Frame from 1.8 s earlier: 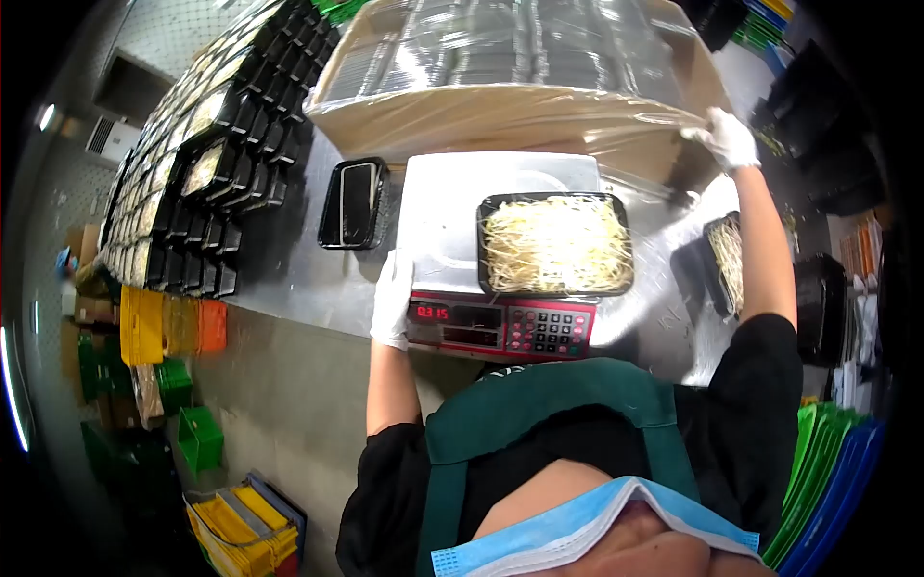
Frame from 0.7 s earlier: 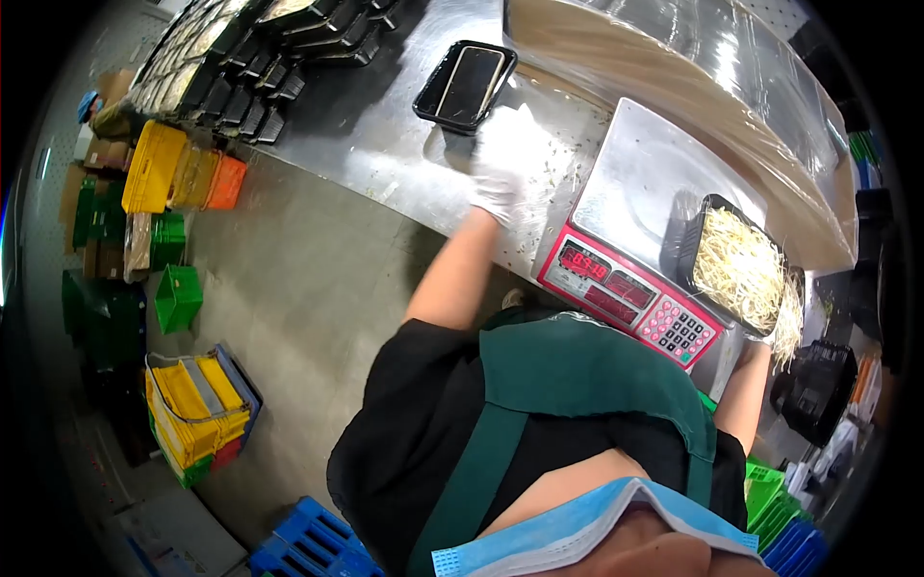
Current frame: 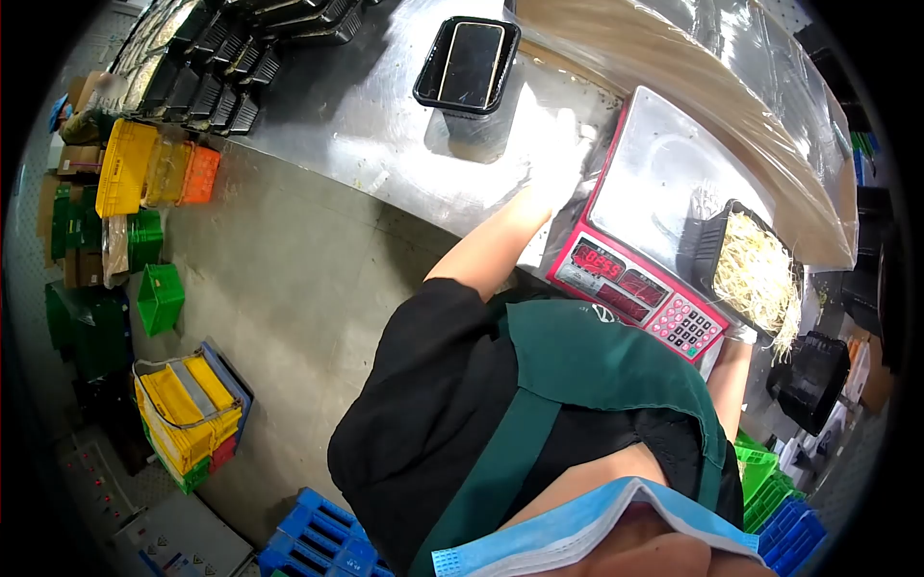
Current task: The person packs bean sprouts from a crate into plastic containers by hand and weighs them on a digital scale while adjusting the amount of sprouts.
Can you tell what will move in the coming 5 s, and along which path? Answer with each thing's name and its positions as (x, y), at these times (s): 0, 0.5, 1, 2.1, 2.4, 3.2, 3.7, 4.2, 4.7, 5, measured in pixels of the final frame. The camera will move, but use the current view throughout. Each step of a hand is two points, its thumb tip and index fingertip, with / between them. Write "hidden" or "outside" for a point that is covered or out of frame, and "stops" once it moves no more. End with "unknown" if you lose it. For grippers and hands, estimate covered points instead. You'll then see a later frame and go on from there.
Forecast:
black plastic tray of bean sprouts: (751, 270) (751, 270) (751, 270) (751, 270) (751, 270) (751, 270) (751, 270) (777, 289) (761, 275) (761, 275)
red digital scale: hidden (666, 234) (669, 239) (680, 249) stops
black tray holding a smartphone: (468, 65) (468, 65) (468, 65) (468, 65) (468, 65) (468, 65) (468, 65) (468, 65) (473, 68) (556, 102)
green crate of bean sprouts: (754, 469) (754, 469) (754, 469) (704, 506) (698, 488) (698, 481) (791, 475) stops
left hand: (587, 157)/(580, 130) (540, 249)/(554, 233) (541, 265)/(537, 261) (593, 388)/(592, 378) (551, 337)/(550, 329) (523, 310)/(524, 305) (750, 323)/(760, 278) (760, 300)/(792, 233) (504, 116)/(488, 93) (571, 166)/(571, 130)

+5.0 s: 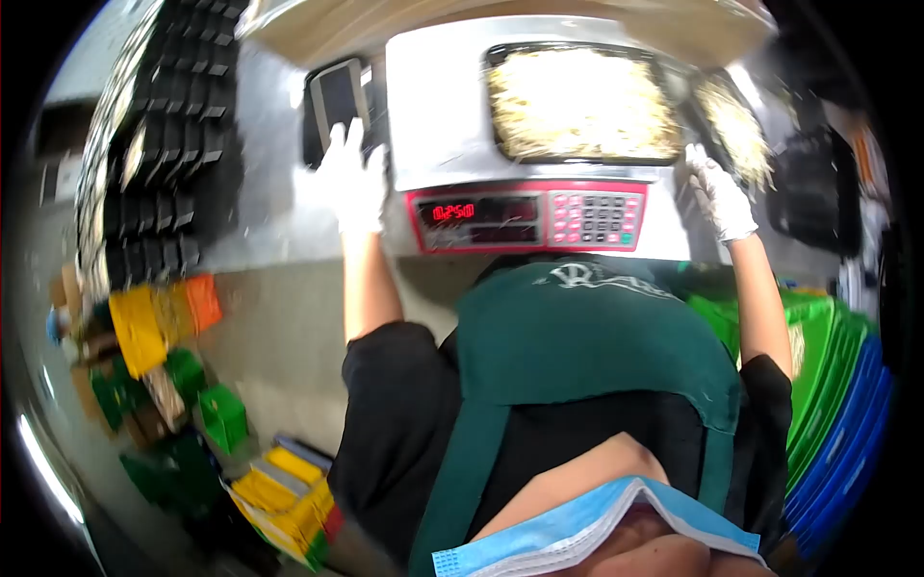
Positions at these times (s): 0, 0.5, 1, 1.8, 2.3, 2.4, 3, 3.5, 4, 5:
black plastic tray of bean sprouts: (582, 105) (582, 105) (582, 105) (582, 105) (582, 105) (572, 101) (552, 97) (553, 96) (320, 155) hidden
clear plastic lid: hidden hidden hidden outside (574, 95) (572, 98) (552, 92) (551, 92) (301, 163) hidden
left hand: (371, 151)/(346, 128) (524, 143)/(518, 104) (596, 116)/(589, 77) (326, 73)/(384, 37) (496, 54)/(488, 27) (494, 44)/(479, 28) (486, 45)/(473, 19) (496, 65)/(485, 34) (293, 211)/(302, 179) (238, 182)/(229, 191)
right hand: (700, 184)/(694, 162) (684, 134)/(691, 74) outside outside (656, 48)/(647, 27) (631, 46)/(628, 33) (581, 60)/(590, 10) (590, 66)/(594, 25) (552, 176)/(535, 142) (598, 164)/(597, 137)

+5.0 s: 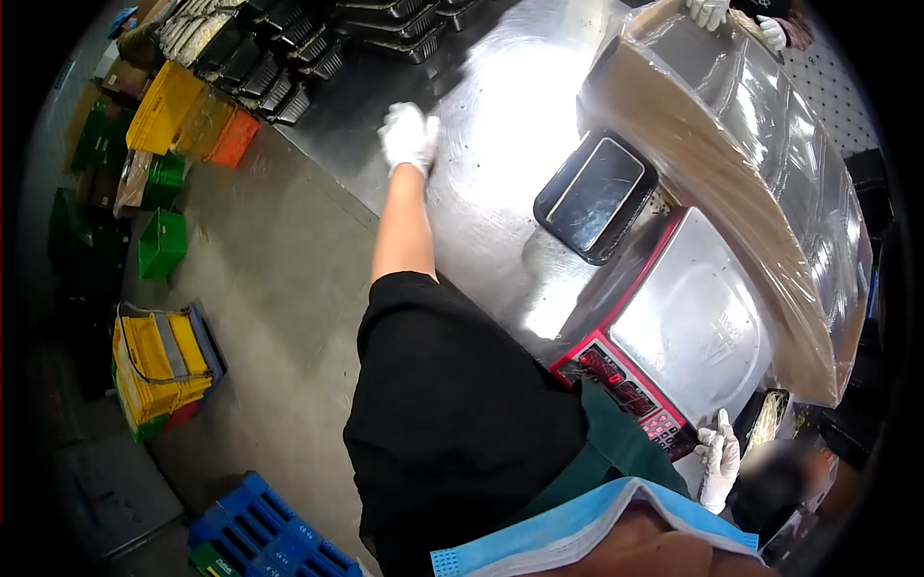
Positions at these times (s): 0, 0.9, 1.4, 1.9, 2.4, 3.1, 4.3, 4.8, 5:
left hand: (437, 119)/(414, 112) (654, 303)/(686, 255) (628, 552)/(645, 555) outside outside (569, 567)/outside outside/(607, 567) outside (567, 576)/(595, 571)
right hand: (714, 438)/(721, 415) (626, 521)/(637, 510) outside outside outside outside outside outside outside

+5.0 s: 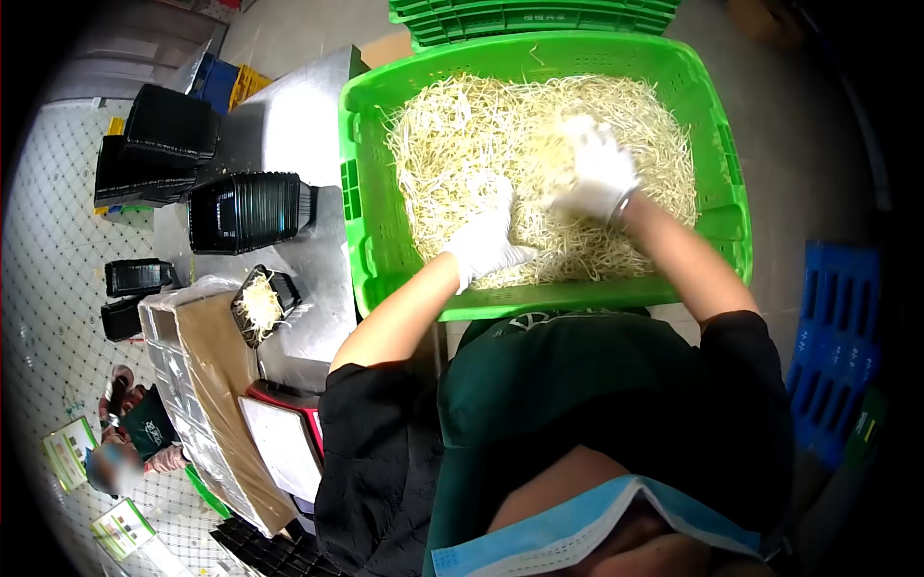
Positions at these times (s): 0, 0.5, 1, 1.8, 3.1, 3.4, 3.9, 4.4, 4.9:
black plastic tray: hidden hidden hidden hidden (212, 223) (187, 256) (591, 157) (546, 166) (547, 169)
handful of bean sprouts: hidden (566, 176) (582, 148) (591, 156) (597, 136) (588, 160) (582, 151) (545, 163) (555, 166)
left hand: (544, 250)/(516, 185) (551, 228)/(543, 140) (570, 177)/(545, 118) (540, 198)/(569, 156) (172, 253)/(169, 260) (142, 300)/(141, 292) (567, 179)/(549, 131) (526, 162)/(502, 117) (551, 193)/(530, 130)
right hand: (555, 195)/(578, 128) (562, 217)/(582, 151) (615, 172)/(607, 107) (607, 174)/(606, 111) (606, 183)/(608, 106) (614, 190)/(597, 116) (593, 148)/(559, 100) (519, 194)/(520, 133) (609, 169)/(587, 149)

